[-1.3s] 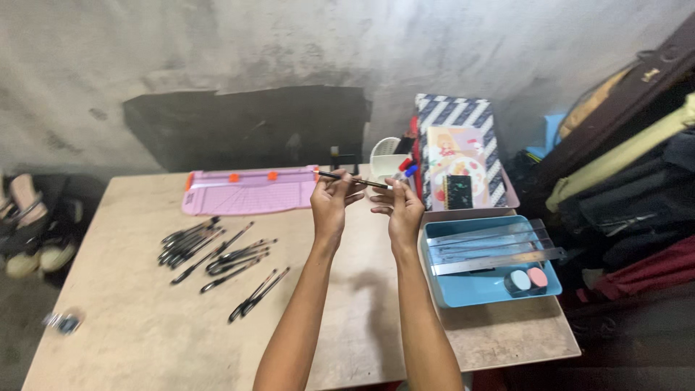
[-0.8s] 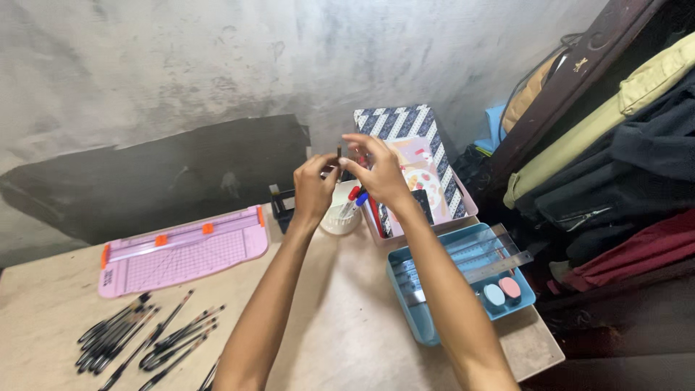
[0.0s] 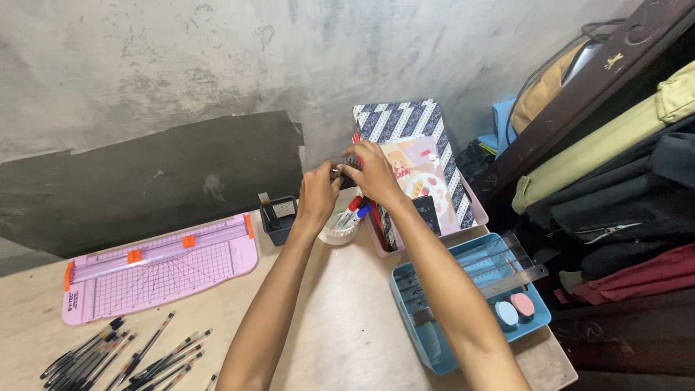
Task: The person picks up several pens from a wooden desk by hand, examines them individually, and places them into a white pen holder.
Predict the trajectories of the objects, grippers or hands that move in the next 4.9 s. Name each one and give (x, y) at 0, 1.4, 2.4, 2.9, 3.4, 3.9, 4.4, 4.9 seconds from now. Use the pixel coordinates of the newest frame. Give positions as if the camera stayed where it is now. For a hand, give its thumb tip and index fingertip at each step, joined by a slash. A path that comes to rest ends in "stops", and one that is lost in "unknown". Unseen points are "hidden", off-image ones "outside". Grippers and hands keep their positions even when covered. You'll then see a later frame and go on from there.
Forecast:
black gel pen with clear barrel: (153, 339) (153, 339) (151, 333) (162, 275) (245, 246) (246, 264) (229, 267) (237, 275)
left hand: (339, 176)/(337, 167) outside/(45, 381) (124, 362)/(122, 350) (131, 307)/(124, 296) (188, 268)/(205, 245) (231, 284)/(212, 275) (157, 298)/(192, 271) (224, 295)/(209, 280)
right hand: (341, 168)/(346, 156) (126, 347)/(113, 339) (162, 330)/(147, 327) (169, 283)/(166, 268) (257, 264)/(271, 224) (260, 274)/(271, 243) (275, 269)/(263, 240) (255, 283)/(261, 262)

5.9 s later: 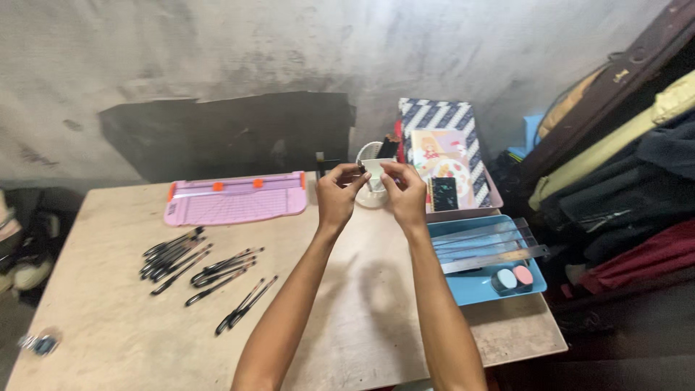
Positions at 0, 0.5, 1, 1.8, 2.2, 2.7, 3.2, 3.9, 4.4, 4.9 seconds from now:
black gel pen with clear barrel: (367, 173) (370, 145) (357, 163) (357, 161) hidden hidden hidden hidden hidden hidden
black gel pen with clear barrel: hidden hidden hidden hidden hidden hidden (212, 267) (212, 220) (298, 193) (326, 178)
left hand: (369, 175)/(363, 168) (370, 150)/(369, 142) (354, 166)/(353, 157) (353, 161)/(356, 156) (343, 163)/(343, 156) (259, 188)/(257, 182) (199, 275)/(195, 263) (211, 228)/(208, 219) (296, 198)/(301, 187) (278, 183)/(284, 174)
right hand: (381, 175)/(383, 164) (371, 146)/(373, 137) (360, 163)/(361, 153) (359, 163)/(361, 156) (358, 164)/(360, 154) (284, 196)/(282, 190) (224, 264)/(217, 258) (216, 226)/(219, 214) (303, 199)/(305, 187) (329, 188)/(326, 175)

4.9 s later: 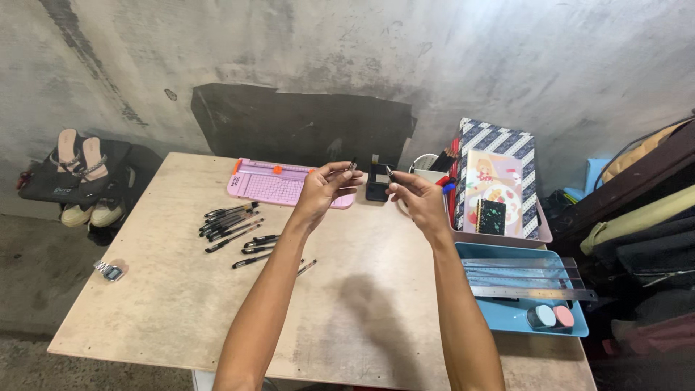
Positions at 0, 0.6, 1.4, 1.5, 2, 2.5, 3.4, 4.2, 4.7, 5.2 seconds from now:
black gel pen with clear barrel: (391, 176) (371, 178) (365, 187) (365, 187) (372, 183) stops
left hand: (349, 172)/(353, 165) (350, 178)/(354, 171) (353, 186)/(358, 183) (355, 187)/(359, 185) (351, 180)/(353, 169) (364, 184)/(346, 168) (364, 182)/(352, 172) (340, 181)/(343, 169) (342, 178)/(347, 172) (370, 184)/(348, 172)
right hand: (392, 187)/(390, 174) (383, 185)/(381, 174) (376, 193)/(378, 183) (376, 193)/(377, 184) (389, 182)/(392, 173) (377, 184)/(398, 180) (393, 189)/(400, 180) (400, 188)/(400, 175) (401, 185)/(403, 174) (395, 190)/(400, 181)

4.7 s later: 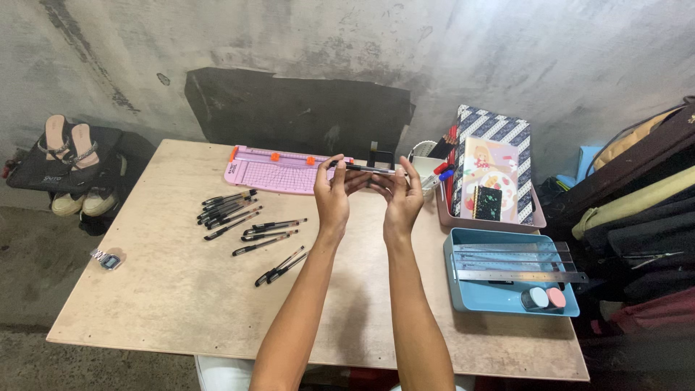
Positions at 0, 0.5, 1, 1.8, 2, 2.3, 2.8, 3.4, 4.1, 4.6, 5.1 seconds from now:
black gel pen with clear barrel: (369, 169) (372, 173) (368, 167) (369, 173) (371, 173) (373, 177) (372, 173) (371, 168) (429, 149) (423, 155) (415, 152)
left hand: (341, 163)/(346, 156) (369, 168)/(346, 157) (336, 162)/(337, 150) (337, 165)/(339, 154) (340, 168)/(345, 157) (366, 174)/(352, 164) (352, 166)/(345, 158) (343, 159)/(344, 152) (429, 152)/(427, 145) (413, 153)/(409, 144) (411, 151)/(411, 147)
right hand: (399, 170)/(402, 159) (393, 175)/(399, 166) (401, 172)/(405, 159) (403, 175)/(403, 162) (403, 177)/(401, 164) (387, 177)/(398, 170) (400, 177)/(402, 167) (408, 174)/(399, 165) (428, 151)/(435, 140) (427, 147)/(432, 136) (418, 150)/(421, 139)

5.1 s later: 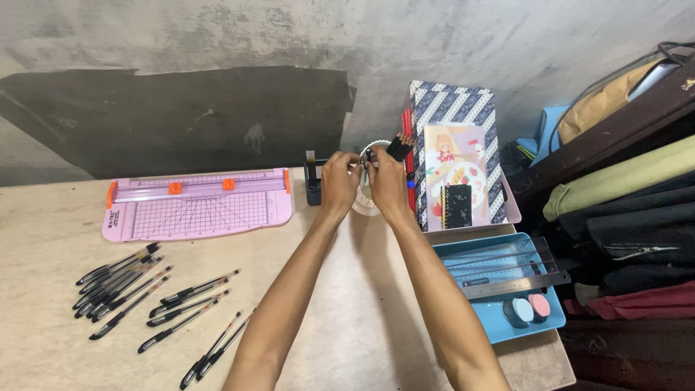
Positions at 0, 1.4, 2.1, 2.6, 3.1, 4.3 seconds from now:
black gel pen with clear barrel: (128, 307) (128, 307) (118, 301) (90, 283) (236, 249) (303, 240)
left hand: (361, 165)/(360, 158) (124, 259)/(116, 251) (125, 316)/(114, 307) (100, 286)/(100, 278) (226, 249)/(229, 240) (235, 227)/(238, 225)
right hand: (370, 162)/(371, 147) (185, 255)/(179, 246) (135, 298)/(127, 291) (106, 285)/(107, 274) (240, 253)/(245, 237) (308, 250)/(307, 229)

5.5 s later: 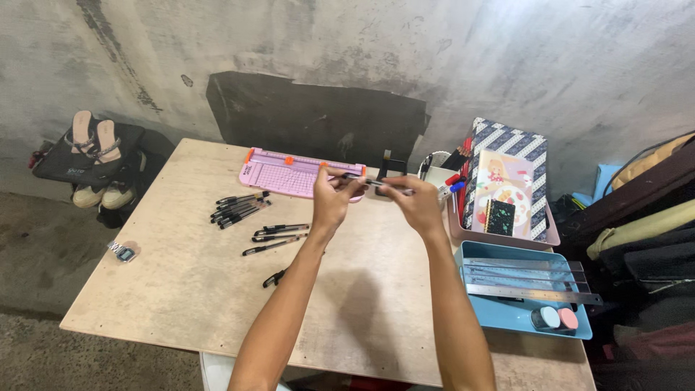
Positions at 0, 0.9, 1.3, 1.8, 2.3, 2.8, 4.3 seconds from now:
black gel pen with clear barrel: (371, 182) (383, 183) (381, 180) (381, 184) (380, 179) (383, 183) (388, 185)
left hand: (361, 177)/(345, 174) (357, 173)/(360, 163) (352, 174)/(357, 164) (354, 172)/(359, 169) (352, 174)/(353, 170) (362, 173)/(359, 167) (376, 178)/(363, 169)
right hand: (383, 187)/(386, 178) (417, 184)/(412, 178) (412, 185)/(411, 177) (410, 185)/(406, 185) (410, 184)/(415, 174) (397, 185)/(405, 180) (410, 188)/(413, 179)

